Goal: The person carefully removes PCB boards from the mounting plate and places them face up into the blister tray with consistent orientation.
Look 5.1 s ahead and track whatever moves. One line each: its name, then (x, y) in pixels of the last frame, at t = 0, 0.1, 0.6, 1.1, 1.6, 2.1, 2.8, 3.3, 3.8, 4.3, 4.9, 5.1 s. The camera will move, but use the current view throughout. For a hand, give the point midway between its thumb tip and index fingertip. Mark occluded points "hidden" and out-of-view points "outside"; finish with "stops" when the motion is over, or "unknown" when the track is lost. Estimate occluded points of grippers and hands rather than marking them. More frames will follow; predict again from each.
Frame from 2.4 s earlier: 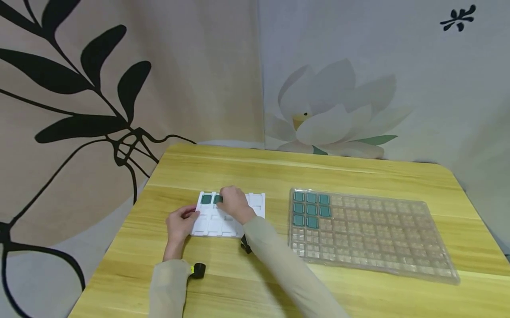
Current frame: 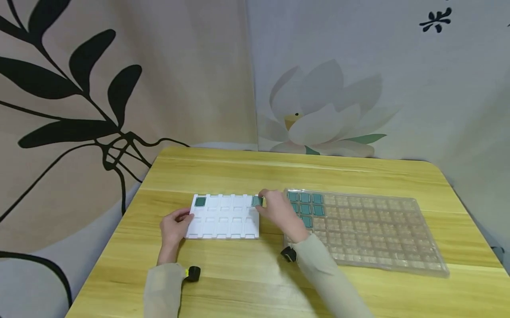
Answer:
green square PCB board: (257, 201) (260, 201) (283, 204) (314, 210) (318, 217) (319, 221) hidden hidden (319, 223) stops
right hand: (253, 202) (256, 202) (279, 204) (302, 210) (314, 219) (315, 223) (302, 213) (277, 205) (256, 201) (235, 201) (218, 200) (212, 200)

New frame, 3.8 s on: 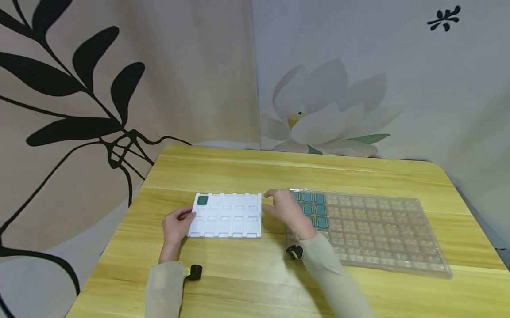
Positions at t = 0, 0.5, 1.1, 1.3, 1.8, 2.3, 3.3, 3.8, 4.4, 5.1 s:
green square PCB board: (202, 200) (202, 200) (202, 200) (202, 200) (202, 200) (202, 199) (208, 195) (220, 200) (239, 203) (259, 208)
right hand: (259, 201) (238, 200) (221, 199) (215, 199) (203, 198) (198, 203) (205, 199) (217, 202) (235, 204) (256, 209)

